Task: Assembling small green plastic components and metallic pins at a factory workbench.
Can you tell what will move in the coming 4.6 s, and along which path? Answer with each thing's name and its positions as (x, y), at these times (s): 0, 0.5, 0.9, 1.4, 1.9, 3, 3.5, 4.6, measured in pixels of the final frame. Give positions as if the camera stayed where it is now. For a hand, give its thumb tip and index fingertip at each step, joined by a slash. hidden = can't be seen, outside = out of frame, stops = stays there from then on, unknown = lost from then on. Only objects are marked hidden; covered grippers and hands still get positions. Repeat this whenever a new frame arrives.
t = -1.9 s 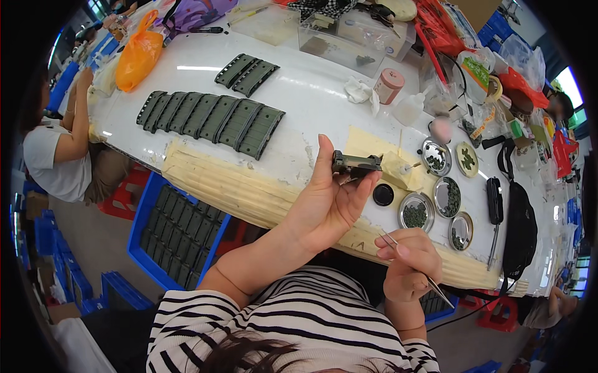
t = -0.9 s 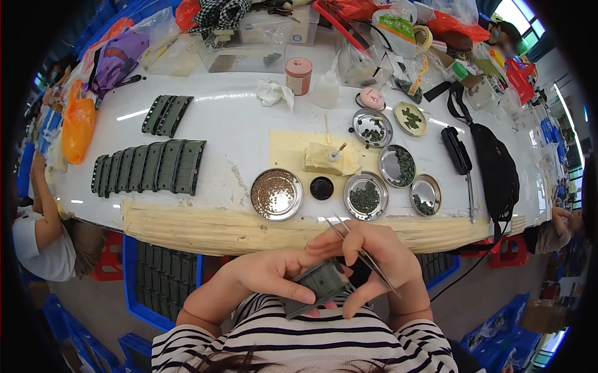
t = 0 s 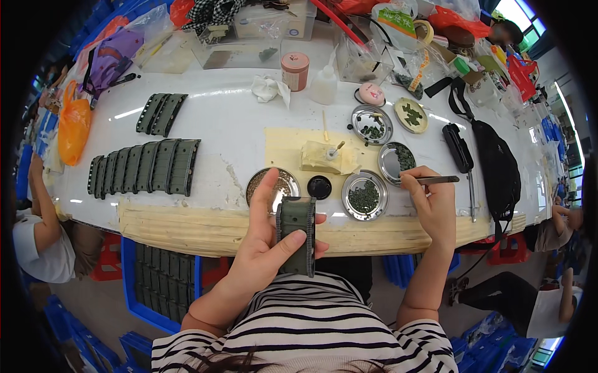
dark green curved plastic panel: (296, 235) (309, 236) (317, 237) (317, 248) (309, 236) (302, 233) (300, 239) (301, 242)
metal tweezers: (428, 180) (436, 214) (380, 254) (382, 214) (400, 236) (367, 271) (371, 266) (372, 270)
left hand: (301, 230)/(302, 193) (307, 221)/(323, 228) (310, 217)/(325, 237) (316, 231)/(321, 257) (312, 229)/(318, 188) (310, 239)/(319, 218) (307, 240)/(317, 224) (307, 242)/(320, 226)
right hand: (406, 179)/(406, 178) (395, 207)/(399, 192) (333, 256)/(337, 230) (360, 217)/(342, 227) (370, 240)/(358, 218) (328, 273)/(335, 239) (333, 269)/(335, 238) (334, 271)/(334, 242)

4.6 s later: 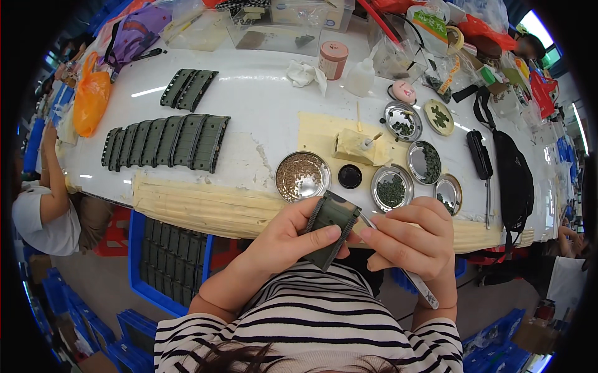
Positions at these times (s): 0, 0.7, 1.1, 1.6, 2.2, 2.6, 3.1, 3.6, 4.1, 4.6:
dark green curved plastic panel: (329, 229) (331, 225) (331, 222) (330, 224) (344, 239) (330, 240) (327, 235) (329, 233) (338, 219) (332, 218)
metal tweezers: (401, 261) (443, 256) (465, 201) (465, 199) (409, 250) (392, 257) (374, 279) (379, 276) (377, 267) (371, 258)
left hand: (336, 229)/(348, 214) (338, 226)/(347, 211) (337, 220)/(346, 202) (336, 218)/(339, 187) (339, 206)/(357, 228) (326, 201)/(339, 225) (333, 211)/(342, 226) (329, 209)/(338, 230) (343, 227)/(314, 158) (338, 231)/(326, 167)
right hand: (363, 260)/(367, 230) (404, 250)/(412, 218) (449, 195)/(448, 194) (449, 192)/(446, 190) (363, 262)/(367, 226) (346, 263)/(346, 228) (338, 277)/(344, 249) (342, 274)/(347, 245) (337, 263)/(344, 231) (332, 257)/(336, 223)

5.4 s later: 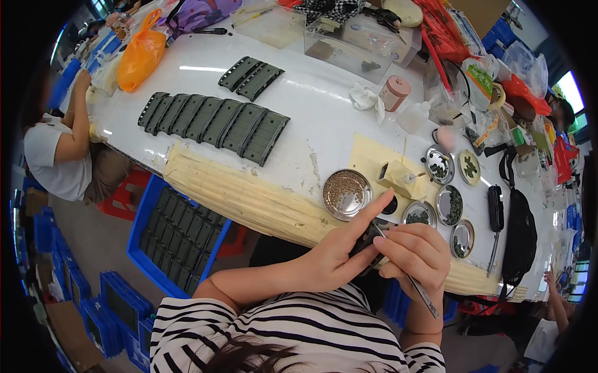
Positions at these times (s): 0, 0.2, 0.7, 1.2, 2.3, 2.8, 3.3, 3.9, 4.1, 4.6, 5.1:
dark green curved plastic panel: (372, 241) (373, 242) (372, 241) (378, 213) (374, 204) (358, 216) (356, 227) (356, 225) (354, 225) (348, 228) (355, 216)
metal tweezers: (406, 271) (409, 272) (408, 272) (405, 282) (371, 284) (450, 279) (504, 244) (500, 230) (506, 226) (506, 142) (506, 117)
clear parts bag with orange stripe: (482, 131) (482, 131) (482, 131) (482, 131) (482, 131) (482, 131) (482, 131) (482, 131) (482, 131) (486, 129) (491, 149)
left hand: (375, 248)/(388, 193) (377, 247)/(395, 203) (377, 248)/(396, 206) (381, 229)/(367, 169) (384, 236)/(351, 167) (365, 225)/(368, 178) (365, 232)/(378, 209) (366, 229)/(378, 206) (364, 229)/(377, 207) (358, 233)/(373, 212) (365, 220)/(378, 197)
right hand: (371, 276)/(382, 240) (372, 277)/(382, 241) (372, 270)/(383, 239) (370, 273)/(387, 241) (367, 258)/(367, 232) (424, 251)/(436, 238) (499, 225)/(501, 230) (488, 220)/(501, 226) (495, 214)/(508, 223) (500, 129)/(506, 137) (489, 99)/(499, 108)

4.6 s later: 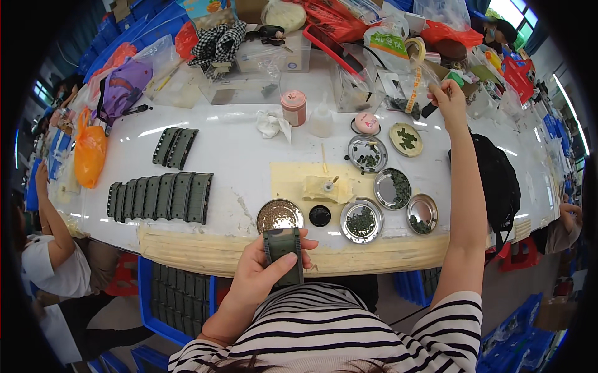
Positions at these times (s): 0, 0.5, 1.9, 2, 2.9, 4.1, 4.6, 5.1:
dark green curved plastic panel: (283, 255) (284, 243) (281, 238) (280, 239) (273, 232) (272, 234) stops
metal tweezers: (442, 93) (428, 70) (398, 34) (399, 35) hidden (399, 59) (411, 50) (396, 45)
smartphone in red case: (333, 49) (333, 49) (368, 33) (371, 35) hidden (348, 43) stops
clear parts bag labeled 1244: hidden hidden hidden hidden hidden (366, 69) (365, 55) (351, 57)
clear parts bag with orange stripe: (413, 91) (421, 111) stops
white plastic bag with green label: (388, 43) (387, 43) hidden hidden (377, 29) stops
left hand: (292, 257)/(303, 232) (293, 244)/(302, 218) (290, 240)/(298, 214) (290, 240)/(298, 213) (282, 234)/(291, 210) (281, 234)/(290, 211) unknown
right hand: (430, 84)/(440, 88) (402, 60)/(418, 64) (376, 23)/(378, 23) (378, 21)/(381, 24) (362, 48)/(366, 45) (376, 58)/(386, 57) (387, 40)/(396, 42) (369, 41)/(374, 40)

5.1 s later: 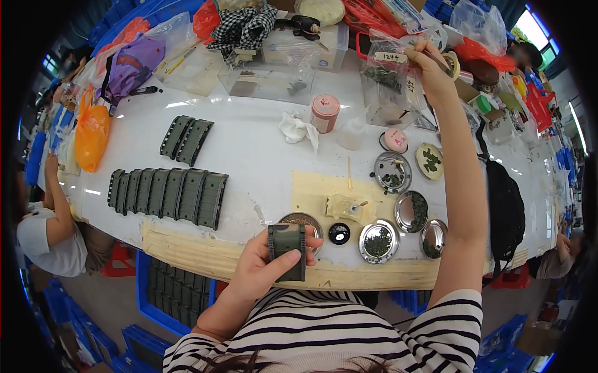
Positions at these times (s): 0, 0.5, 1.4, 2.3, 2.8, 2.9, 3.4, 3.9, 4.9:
dark green curved plastic panel: (287, 251) (287, 251) (283, 253) (291, 257) (288, 255) (288, 255) (288, 254) (292, 255) (296, 268)
metal tweezers: (436, 62) (448, 45) (504, 101) (413, 96) (402, 79) (407, 77) (409, 77) (410, 87) (511, 265)
clear parts bag labeled 1244: (389, 65) (395, 42) (454, 88) (457, 115) stops
left hand: (297, 253)/(306, 228) (297, 253)/(304, 229) (292, 255)/(302, 230) (299, 258)/(308, 233) (296, 255)/(305, 231) (296, 254)/(305, 231) (297, 254)/(306, 231) (300, 255)/(309, 231) (303, 268)/(315, 244)
right hand: (409, 51)/(414, 51) (422, 31)/(426, 31) (482, 81)/(484, 80) (392, 98)/(407, 87) (405, 83)/(401, 74) (411, 79)/(408, 72) (410, 79)/(408, 71) (399, 85)/(407, 83) (490, 255)/(514, 252)

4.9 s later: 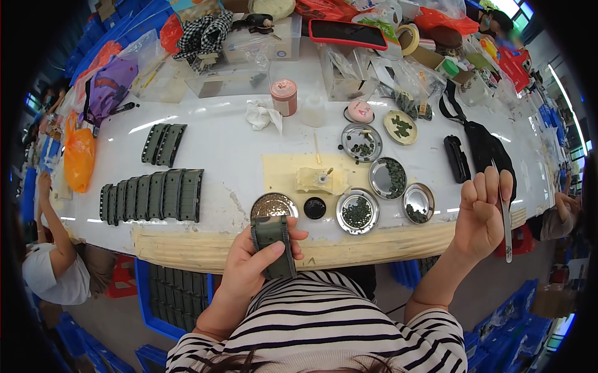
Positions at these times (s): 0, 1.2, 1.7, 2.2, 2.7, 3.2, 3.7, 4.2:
dark green curved plastic panel: (273, 246) (274, 248) (271, 244) (292, 245) (315, 249) (299, 250) (292, 252) (301, 251)
metal tweezers: (504, 213) (442, 122) (472, 113) (459, 175) (442, 193) (474, 137) (444, 108) (475, 160)
clear parts bag labeled 1244: (415, 93) (414, 92) (437, 92) (413, 154) (394, 176) (450, 120) (436, 121) (452, 160)
clear parts bag with orange stripe: (424, 94) (424, 94) (424, 94) (424, 94) (424, 94) (424, 94) (423, 95) (433, 124)
left hand: (280, 244)/(290, 220) (280, 246)/(290, 222) (275, 243)/(284, 218) (298, 247)/(312, 217) (324, 251)/(341, 219) (306, 253)/(320, 227) (298, 253)/(311, 228) (306, 251)/(321, 227)
right hand: (477, 205)/(504, 198) (426, 104)/(437, 106) (452, 88)/(444, 88) (428, 142)/(411, 149) (405, 159)/(392, 176) (461, 117)/(453, 120) (427, 102)/(432, 98) (446, 127)/(436, 132)

